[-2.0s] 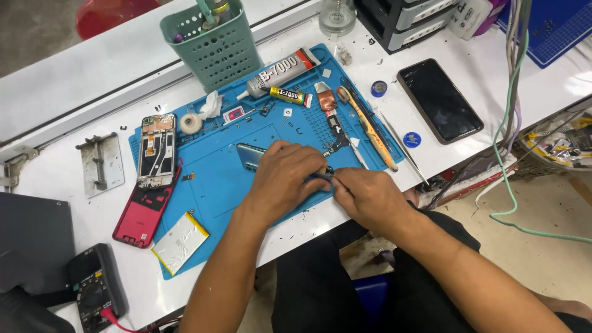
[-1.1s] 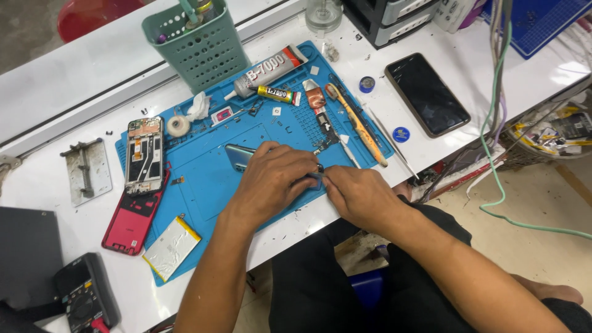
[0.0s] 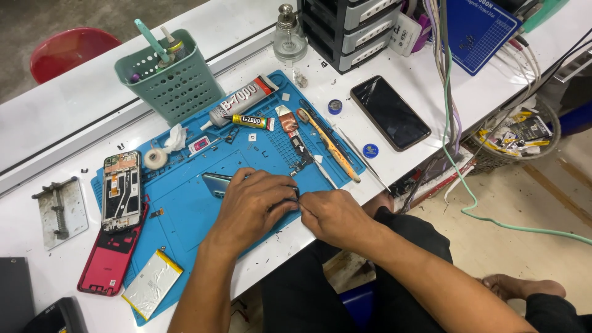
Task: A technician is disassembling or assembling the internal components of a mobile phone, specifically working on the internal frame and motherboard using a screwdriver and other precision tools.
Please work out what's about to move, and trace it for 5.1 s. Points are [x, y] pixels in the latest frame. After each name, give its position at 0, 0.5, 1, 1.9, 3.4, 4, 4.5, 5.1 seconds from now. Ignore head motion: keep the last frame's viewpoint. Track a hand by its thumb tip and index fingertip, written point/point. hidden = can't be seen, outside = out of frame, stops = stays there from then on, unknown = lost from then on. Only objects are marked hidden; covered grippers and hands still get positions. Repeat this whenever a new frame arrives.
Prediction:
silver-blue smartphone: [235, 189] [234, 188] [236, 188] [235, 186] [257, 181] stops
small thin pry tool: [298, 203] [299, 204] [298, 205] [298, 204] [306, 188] [279, 165] [263, 157] [273, 157]
left hand: [297, 203]/[298, 197] [299, 205]/[297, 200] [297, 206]/[296, 202] [298, 206]/[294, 201] [297, 191]/[279, 187] [288, 176]/[242, 170] [276, 167]/[253, 166] [281, 163]/[258, 172]
right hand: [302, 205]/[310, 218] [304, 204]/[310, 213] [307, 207]/[307, 214] [304, 208]/[306, 216] [312, 187]/[318, 199] [286, 164]/[296, 179] [280, 155]/[295, 168] [289, 155]/[296, 167]

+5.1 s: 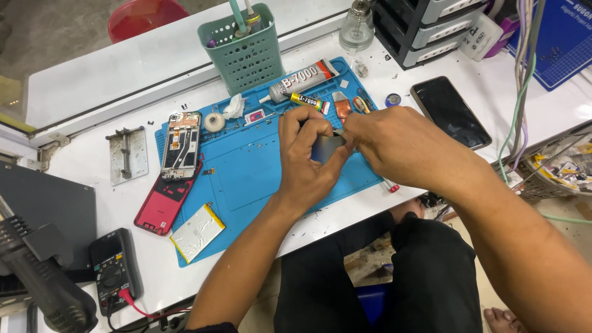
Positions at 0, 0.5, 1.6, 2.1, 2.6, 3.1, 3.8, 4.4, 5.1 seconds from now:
left hand: [349, 139]/[328, 144] [354, 141]/[330, 141] [349, 139]/[336, 137] [349, 139]/[335, 137] [353, 143]/[336, 141] [346, 143]/[330, 140] [345, 143]/[329, 141] [345, 146]/[329, 141] [335, 147]/[330, 129]
right hand: [356, 134]/[359, 147] [355, 136]/[351, 149] [354, 122]/[357, 129] [351, 127]/[355, 140] [354, 132]/[357, 148] [347, 135]/[351, 151] [344, 138]/[348, 153] [347, 141]/[354, 159] [351, 132]/[350, 141]

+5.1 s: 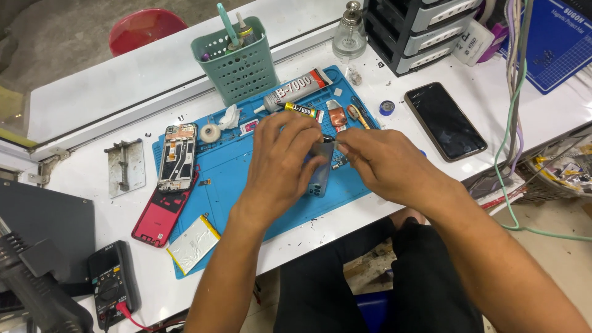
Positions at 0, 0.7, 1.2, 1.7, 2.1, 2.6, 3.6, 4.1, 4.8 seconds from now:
small thin pry tool: [333, 142] [331, 153] [336, 156] [338, 162] [341, 160] [337, 163] [328, 168] [325, 172] [323, 177]
left hand: [327, 158]/[321, 141] [327, 155]/[325, 150] [331, 165]/[334, 149] [342, 166]/[338, 160] [335, 161]/[343, 157] [331, 162]/[340, 159] [320, 173]/[320, 165] [314, 175]/[323, 166] [314, 181]/[318, 172]
right hand: [342, 144]/[341, 152] [343, 153]/[346, 167] [345, 155]/[347, 169] [346, 160]/[346, 173] [349, 157]/[351, 172] [345, 160]/[345, 174] [333, 171]/[341, 185] stops

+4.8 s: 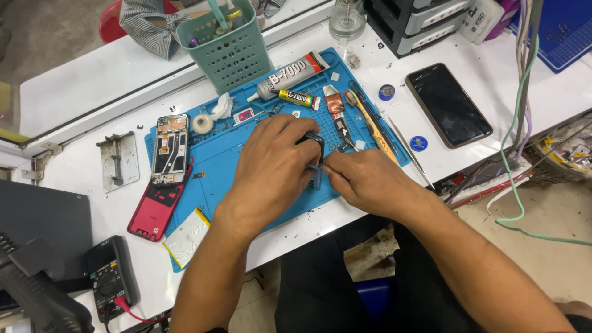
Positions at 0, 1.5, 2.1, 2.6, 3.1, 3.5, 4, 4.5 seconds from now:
left hand: [308, 172]/[311, 163] [308, 175]/[308, 177] [307, 170]/[307, 174] [303, 172]/[308, 177] [305, 172]/[308, 176] [306, 173]/[302, 176] [296, 174]/[301, 177] [296, 177]/[303, 175]
right hand: [329, 166]/[336, 180] [329, 176]/[336, 181] [326, 179]/[333, 180] [326, 182]/[333, 184] [327, 180]/[329, 181] [326, 180]/[329, 181] [332, 183]/[337, 187] [330, 183]/[334, 186]

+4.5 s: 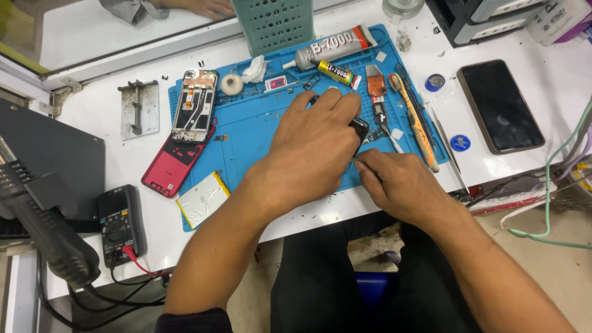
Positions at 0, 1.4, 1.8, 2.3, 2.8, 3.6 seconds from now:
left hand: [329, 155]/[337, 153] [347, 163]/[338, 157] [343, 159]/[339, 163] [341, 159]/[337, 167] [341, 161]/[337, 171] [338, 167]/[334, 174]
right hand: [363, 168]/[366, 171] [361, 170]/[370, 179] [359, 171]/[369, 180] [368, 176]/[369, 179] [360, 172]/[366, 180] [354, 179]/[364, 186]

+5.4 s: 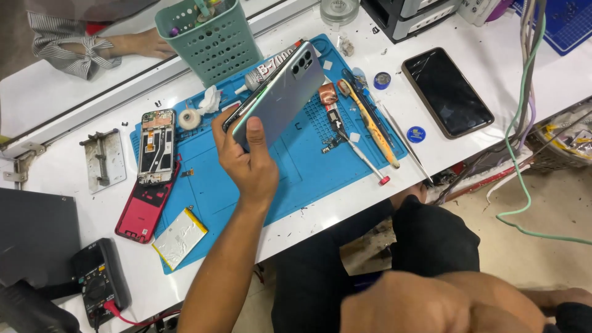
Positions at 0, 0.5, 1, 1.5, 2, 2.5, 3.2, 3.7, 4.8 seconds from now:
silver-blue smartphone: [278, 97] [283, 102] [282, 105] [292, 109] [339, 131] [343, 145] [332, 161] [343, 152] [347, 152]
left hand: [252, 122]/[262, 112] [256, 124]/[266, 117] [256, 127]/[264, 117] [273, 137]/[276, 122] [336, 166]/[333, 147] [328, 167]/[305, 114] [334, 188]/[348, 139] [327, 185]/[341, 138] [324, 186]/[343, 153]

